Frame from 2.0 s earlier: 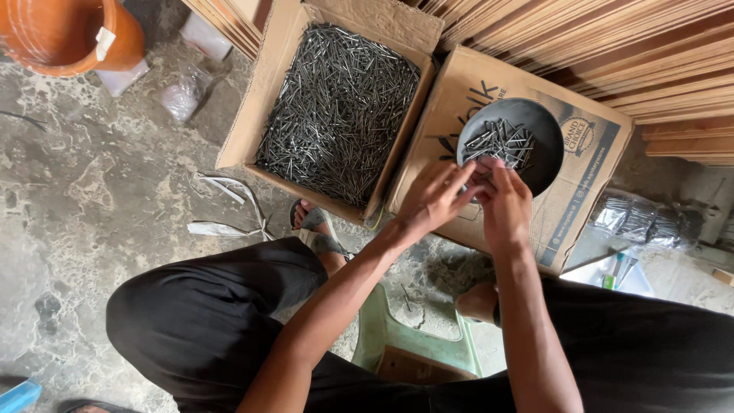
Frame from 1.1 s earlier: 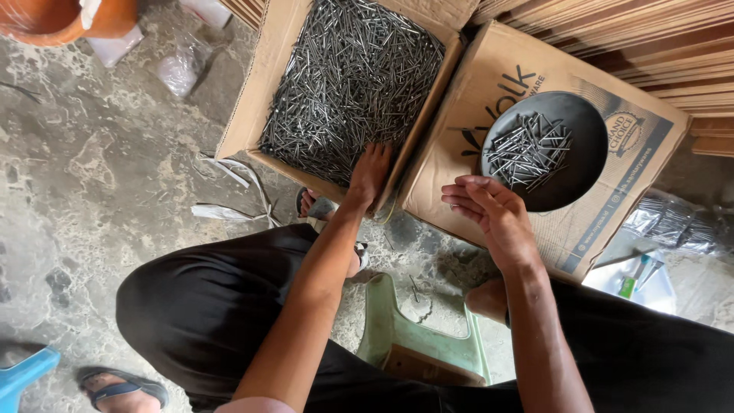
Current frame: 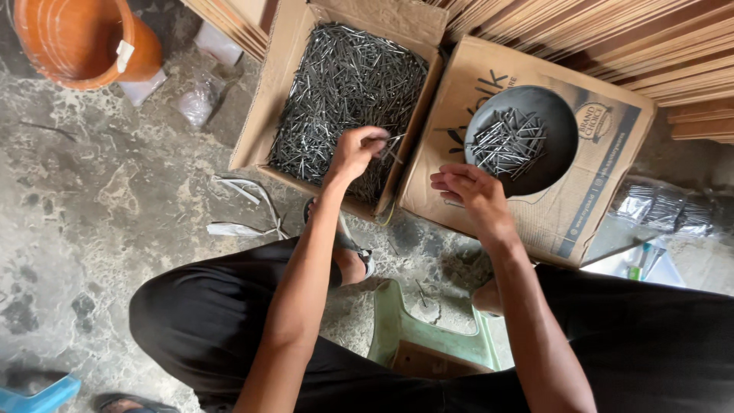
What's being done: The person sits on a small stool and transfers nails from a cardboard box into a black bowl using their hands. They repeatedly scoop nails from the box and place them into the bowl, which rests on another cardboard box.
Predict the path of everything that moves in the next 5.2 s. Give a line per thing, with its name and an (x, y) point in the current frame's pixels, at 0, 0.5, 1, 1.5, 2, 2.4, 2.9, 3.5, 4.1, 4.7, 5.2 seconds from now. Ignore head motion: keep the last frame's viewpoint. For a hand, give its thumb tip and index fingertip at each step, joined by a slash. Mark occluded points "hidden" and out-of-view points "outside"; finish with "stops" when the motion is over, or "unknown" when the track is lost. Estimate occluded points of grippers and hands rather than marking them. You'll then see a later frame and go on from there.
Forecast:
small bunch of steel nails: (389, 147) (497, 165) hidden hidden hidden hidden hidden hidden hidden hidden hidden
small bunch of steel nails: hidden hidden hidden hidden hidden (361, 159) (455, 141) hidden hidden hidden hidden
left hand: (383, 143)/(387, 132) (498, 176)/(514, 142) (383, 122)/(388, 107) (374, 178)/(380, 156) (377, 181)/(377, 177) (372, 162)/(374, 159) (456, 141)/(459, 133) (513, 178)/(532, 169) (365, 190)/(368, 170) (366, 189)/(367, 176) (366, 185)/(368, 187)
right hand: (445, 177)/(442, 168) (520, 154)/(493, 145) (557, 147)/(510, 143) (562, 141)/(495, 118) (519, 145)/(462, 144) (469, 155)/(437, 169) (477, 151)/(448, 148) (520, 154)/(503, 152) (515, 144)/(487, 136) (492, 155)/(480, 148) (489, 157)/(478, 152)

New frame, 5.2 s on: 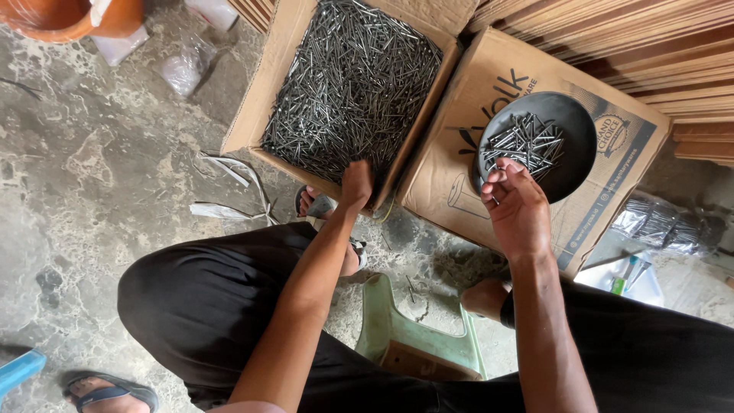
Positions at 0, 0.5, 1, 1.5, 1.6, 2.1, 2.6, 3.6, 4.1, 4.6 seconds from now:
small bunch of steel nails: hidden (365, 145) (509, 175) (543, 166) hidden hidden hidden hidden hidden hidden
small bunch of steel nails: hidden hidden hidden hidden hidden hidden (358, 158) (523, 176) (528, 179) (532, 182)
left hand: (367, 177)/(368, 179) (361, 147)/(364, 148) (515, 189)/(523, 173) (386, 135)/(390, 129) (379, 153)/(378, 148) (379, 174)/(373, 176) (366, 161)/(370, 166) (532, 194)/(524, 190) (539, 203)/(534, 184) (501, 153)/(513, 120)
right hand: (512, 169)/(500, 162) (493, 176)/(484, 168) (521, 174)/(505, 170) (561, 167)/(540, 160) (555, 167)/(533, 163) (513, 173)/(506, 163) (506, 177)/(499, 166) (555, 168)/(512, 152) (526, 172)/(510, 167) (548, 169)/(529, 166)

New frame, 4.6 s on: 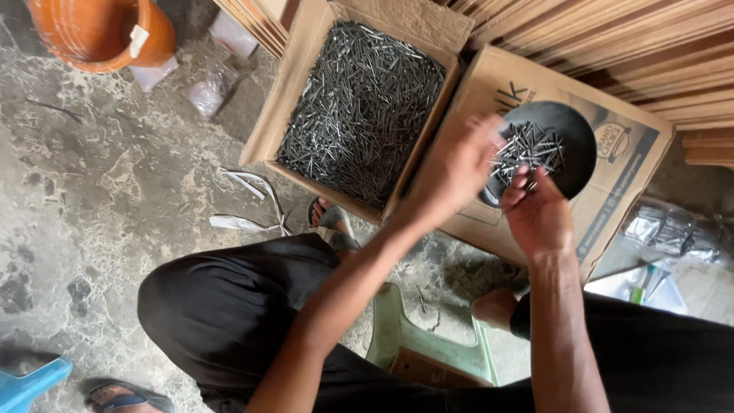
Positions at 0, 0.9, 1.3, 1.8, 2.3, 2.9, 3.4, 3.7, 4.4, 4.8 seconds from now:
small bunch of steel nails: hidden hidden (367, 169) (373, 153) (504, 176) hidden hidden hidden hidden hidden
small bunch of steel nails: hidden hidden hidden hidden hidden hidden hidden hidden (367, 170) (463, 155)
left hand: (494, 150)/(503, 119) (377, 173)/(371, 160) (376, 171)/(373, 169) (379, 150)/(371, 150) (510, 188)/(514, 171) (374, 183)/(373, 175) (381, 184)/(382, 177) (375, 180)/(374, 170) (371, 170)/(370, 171) (457, 172)/(460, 165)
right hand: (543, 167)/(524, 165) (504, 175)/(467, 174) (483, 173)/(453, 172) (448, 183)/(439, 178) (524, 167)/(499, 158) (590, 163)/(521, 155) (508, 166)/(478, 162) (502, 168)/(473, 164) (489, 172)/(464, 169) (476, 173)/(478, 160)

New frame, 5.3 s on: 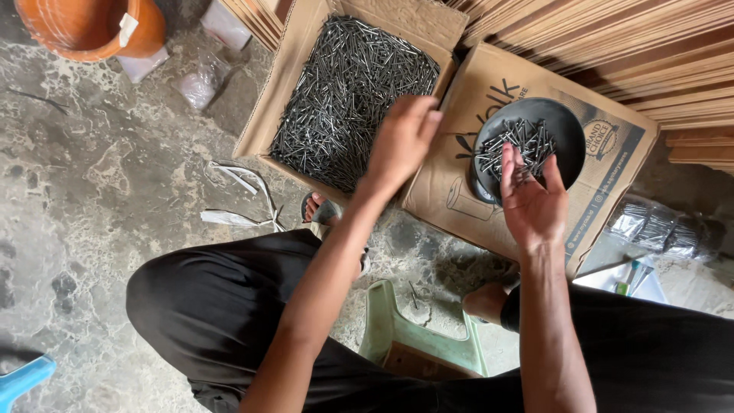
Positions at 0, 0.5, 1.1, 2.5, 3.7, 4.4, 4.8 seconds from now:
small bunch of steel nails: hidden hidden hidden hidden (384, 161) (500, 170) (523, 171)
left hand: (442, 113)/(440, 102) (367, 191)/(372, 185) (365, 194)/(368, 193) (366, 191)/(372, 186) (385, 156)/(387, 154) (493, 170)/(516, 144) (423, 117)/(429, 104)
right hand: (552, 158)/(520, 150) (546, 152)/(504, 148) (491, 168)/(470, 161) (524, 157)/(496, 152) (497, 166)/(480, 157) (510, 162)/(488, 162) (553, 159)/(514, 149)

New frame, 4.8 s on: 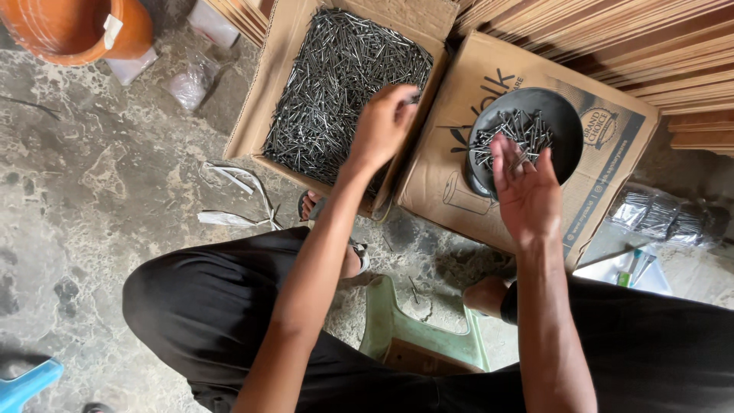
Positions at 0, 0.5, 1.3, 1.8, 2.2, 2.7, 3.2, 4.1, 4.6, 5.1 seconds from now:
small bunch of steel nails: hidden hidden (365, 145) (506, 153) hidden hidden hidden hidden hidden hidden
left hand: (416, 110)/(421, 96) (365, 183)/(373, 177) (368, 147)/(368, 150) (487, 169)/(498, 159) (392, 113)/(393, 101) (367, 179)/(369, 176) (370, 149)/(369, 149) (365, 180)/(368, 177) (365, 181)/(367, 186) (360, 167)/(358, 168)
right hand: (549, 151)/(509, 141) (532, 143)/(493, 137) (502, 156)/(480, 146) (522, 156)/(480, 151) (564, 150)/(514, 145) (554, 145)/(495, 142) (506, 150)/(474, 146) (535, 147)/(496, 140) (516, 151)/(486, 142) (508, 156)/(483, 147)

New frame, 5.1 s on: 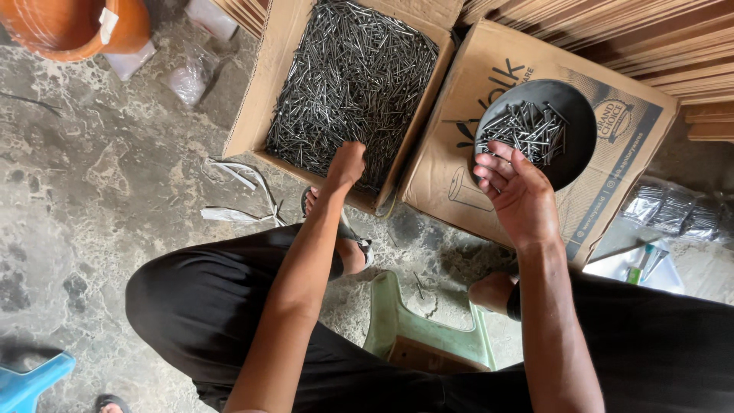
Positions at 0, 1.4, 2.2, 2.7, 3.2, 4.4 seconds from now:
small bunch of steel nails: hidden hidden hidden hidden (353, 142) (521, 155)
left hand: (363, 163)/(362, 164) (463, 95)/(465, 75) (365, 179)/(370, 176) (358, 176)/(361, 171) (355, 157)/(356, 142) (515, 180)/(544, 165)
right hand: (517, 154)/(492, 145) (564, 148)/(529, 139) (571, 140)/(511, 134) (540, 150)/(503, 136) (515, 159)/(490, 144) (538, 150)/(516, 145)

